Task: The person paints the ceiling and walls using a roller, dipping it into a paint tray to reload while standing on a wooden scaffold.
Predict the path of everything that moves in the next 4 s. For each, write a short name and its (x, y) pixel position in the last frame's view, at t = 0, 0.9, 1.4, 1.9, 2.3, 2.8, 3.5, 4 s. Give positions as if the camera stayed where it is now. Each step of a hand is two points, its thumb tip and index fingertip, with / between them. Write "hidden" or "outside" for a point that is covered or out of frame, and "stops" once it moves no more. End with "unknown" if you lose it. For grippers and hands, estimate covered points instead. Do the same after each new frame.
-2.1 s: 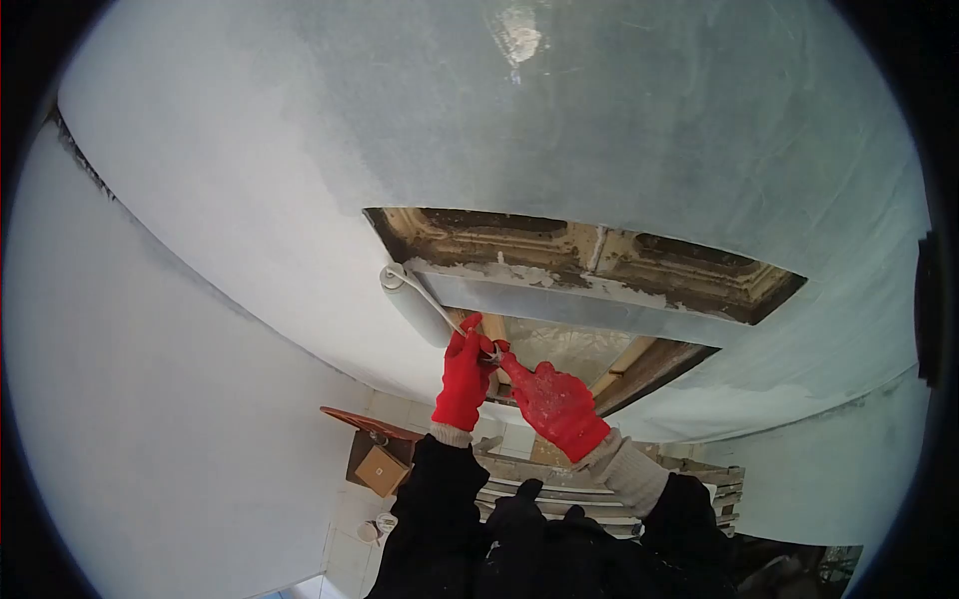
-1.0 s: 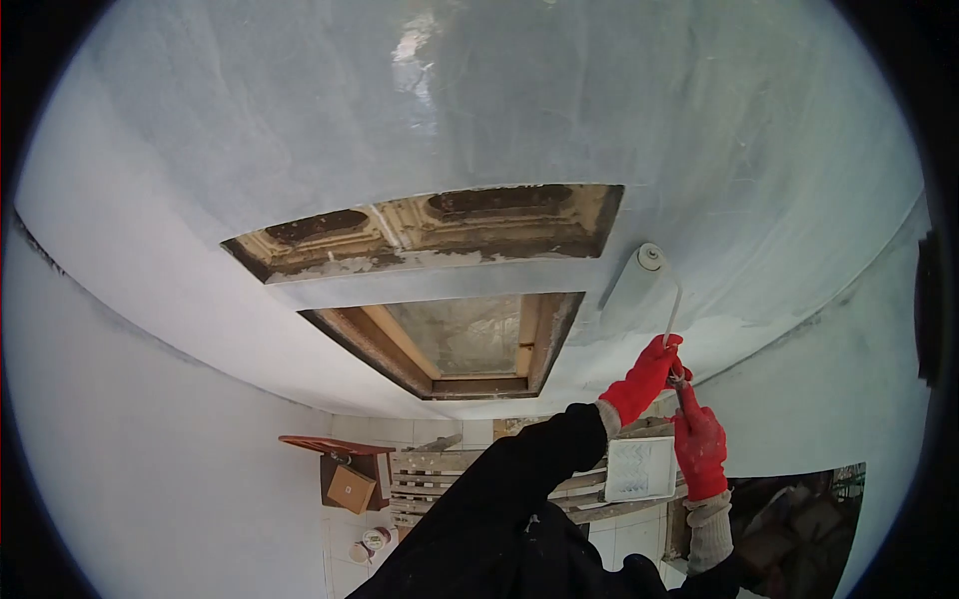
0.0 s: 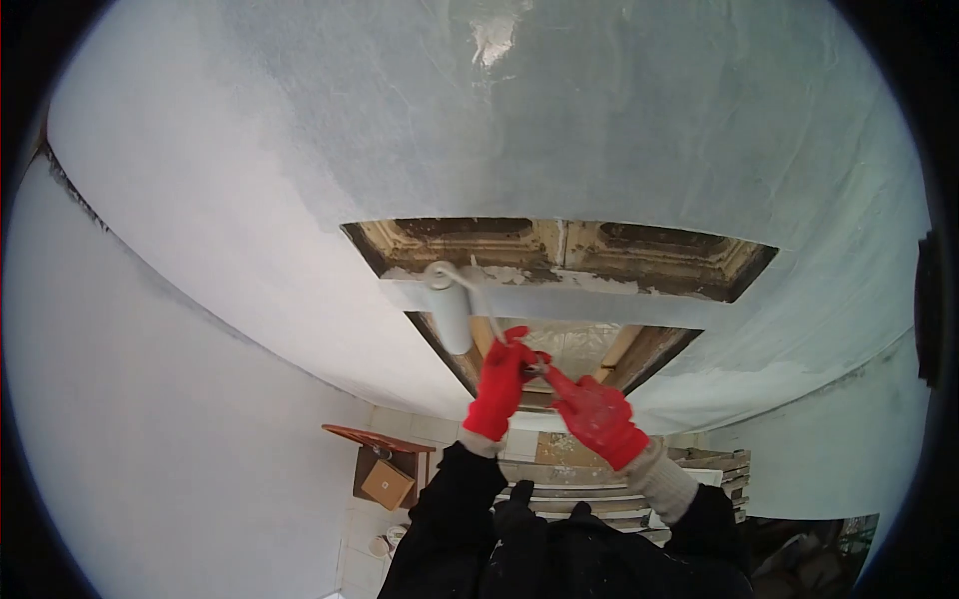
paint roller: (469, 320) (560, 402) (733, 495) (712, 563) (680, 560) (688, 546) (692, 534) (697, 476)
white paint tray: (685, 497) (685, 497) (685, 497) (685, 497) (685, 497) (684, 495) (673, 483) (627, 456)
left hand: (518, 339)/(524, 327) (587, 438)/(587, 431) (684, 498)/(676, 498) (660, 474)/(656, 471) (674, 470)/(675, 463) (684, 468)/(679, 465) (665, 463)/(656, 461) (600, 456)/(590, 460)
right hand: (559, 401)/(552, 364) (600, 486)/(607, 460) (691, 544)/(688, 547) (687, 543)/(687, 543) (660, 537)/(662, 538) (664, 530)/(663, 531) (663, 523)/(663, 521) (652, 495)/(654, 490)

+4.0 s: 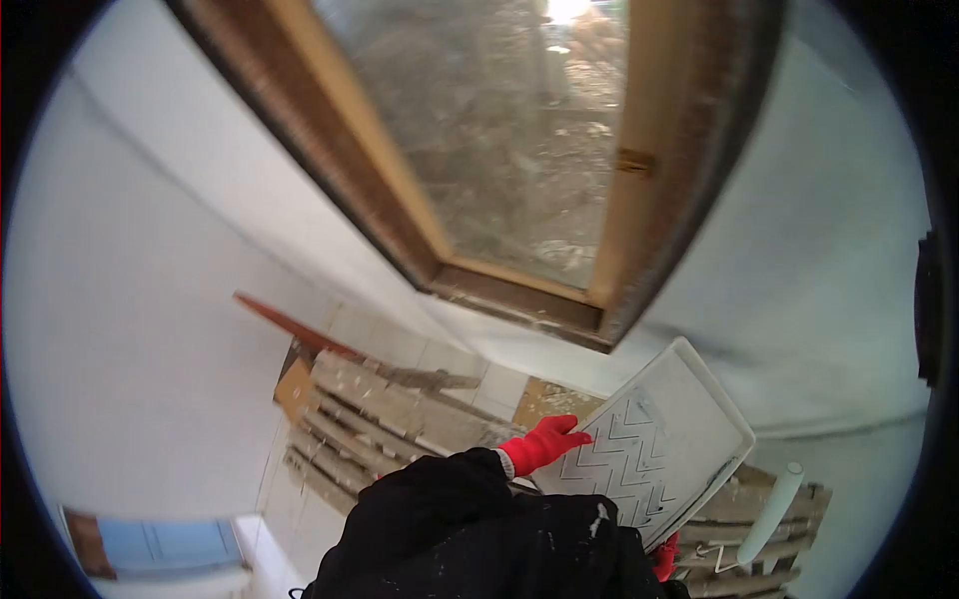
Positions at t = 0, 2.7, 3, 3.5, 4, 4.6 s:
paint roller: (761, 524) hidden hidden (837, 344) hidden (838, 273)
white paint tray: (647, 449) hidden hidden (370, 434) stops

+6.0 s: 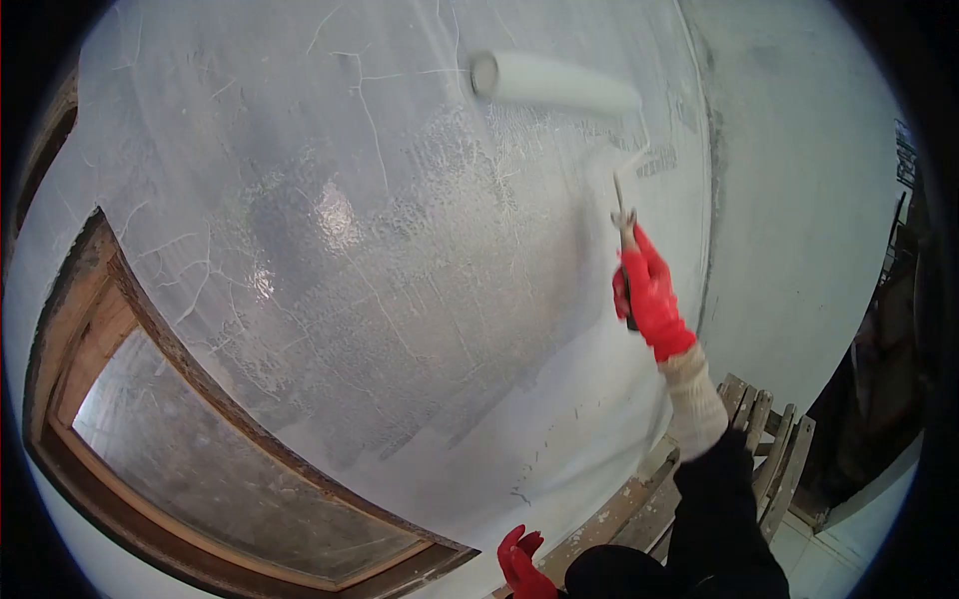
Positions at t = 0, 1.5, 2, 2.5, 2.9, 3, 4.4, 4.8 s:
paint roller: (577, 112) (615, 277) (637, 276) (603, 375) (564, 187) (586, 268) (654, 71) (671, 250)
left hand: (509, 546)/(515, 527) (542, 512)/(542, 497) (551, 469)/(542, 456) (549, 498)/(538, 485) (569, 480)/(553, 467) (574, 478)/(557, 465) (661, 372)/(656, 363) (646, 383)/(645, 374)
right hand: (629, 251)/(624, 229) (656, 356)/(651, 336) (679, 352)/(677, 326) (643, 431)/(641, 404) (634, 295)/(626, 270) (648, 352)/(642, 319) (682, 150)/(668, 143) (703, 319)/(691, 311)

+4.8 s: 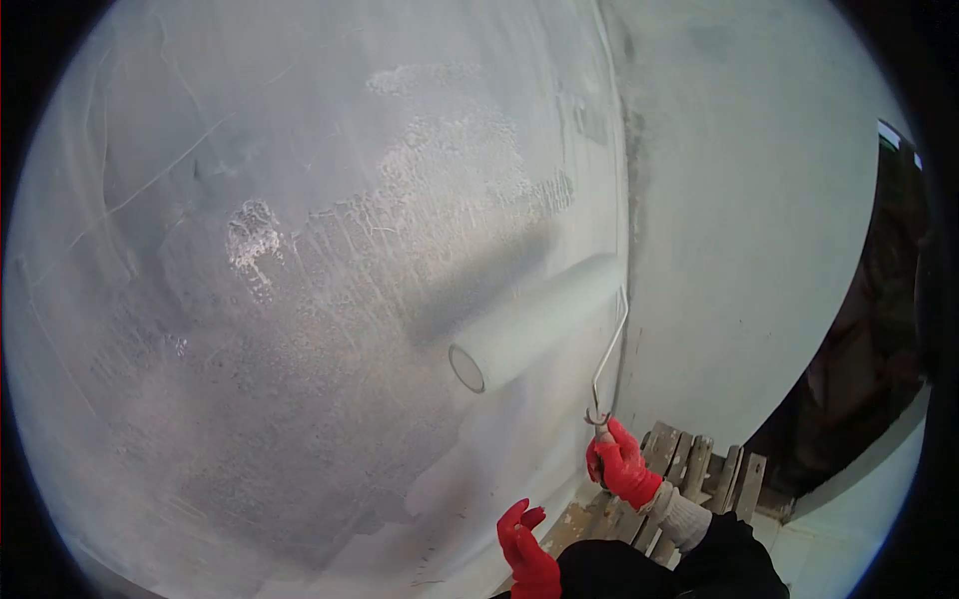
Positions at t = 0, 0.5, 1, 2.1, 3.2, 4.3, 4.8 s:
paint roller: (557, 332) (568, 299) (598, 240) (604, 292) (619, 163) (629, 113) (608, 214)
left hand: (516, 524)/(520, 502) (514, 507)/(517, 486) (596, 425)/(586, 397) (675, 375)/(668, 351) (672, 379)/(673, 349) (685, 224)/(674, 212) (666, 242)/(670, 251)
right hand: (602, 427)/(588, 411) (608, 381)/(596, 374) (637, 321)/(626, 306) (660, 343)/(653, 343) (671, 232)/(665, 249) (695, 211)/(683, 217) (710, 214)/(700, 208)

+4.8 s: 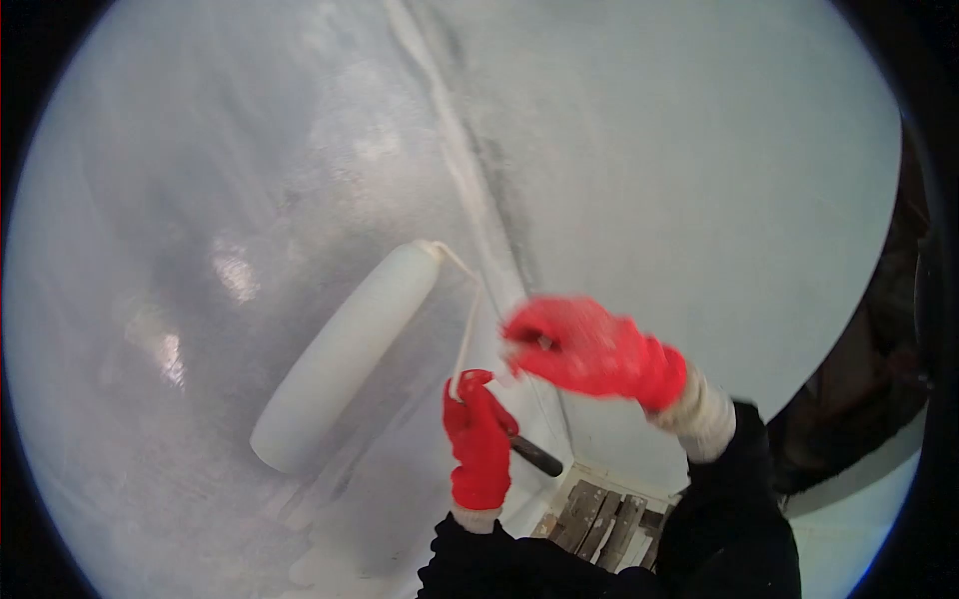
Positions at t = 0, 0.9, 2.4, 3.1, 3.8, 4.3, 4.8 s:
paint roller: (382, 356) hidden (534, 326) (468, 361) (408, 244) (418, 257) (363, 206)
left hand: (473, 375)/(489, 376) (454, 374)/(462, 373) (551, 397)/(570, 399) (494, 411)/(500, 401) (441, 500)/(467, 501) (479, 470)/(491, 459) (457, 285)/(482, 283)
right hand: (513, 357)/(510, 336) (256, 289)/(222, 283) (562, 458)/(554, 456) (528, 439)/(528, 420) (487, 354)/(483, 342) (497, 355)/(498, 347) (454, 322)/(464, 326)

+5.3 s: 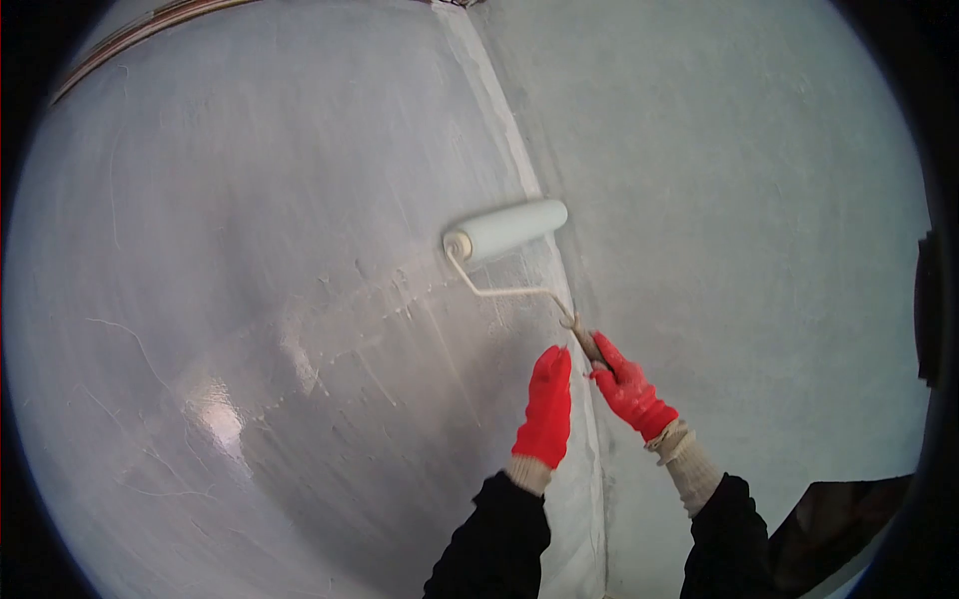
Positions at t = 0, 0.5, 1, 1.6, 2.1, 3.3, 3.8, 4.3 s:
paint roller: (512, 250) (438, 50) (429, 19) (527, 316) (494, 232) (579, 527) (566, 362) outside
left hand: (564, 357)/(566, 347) (514, 447)/(524, 428) (461, 506)/(471, 488) (443, 528)/(452, 510) (434, 539)/(444, 524) (455, 554)/(460, 546) (469, 570)/(476, 556) outside/(410, 583)
right hand: (596, 360)/(596, 324) (515, 138)/(517, 121) (471, 65)/(472, 60) (579, 414)/(584, 383) (565, 365)/(566, 339) (631, 560)/(638, 558) (651, 434)/(654, 433) (451, 48)/(462, 91)

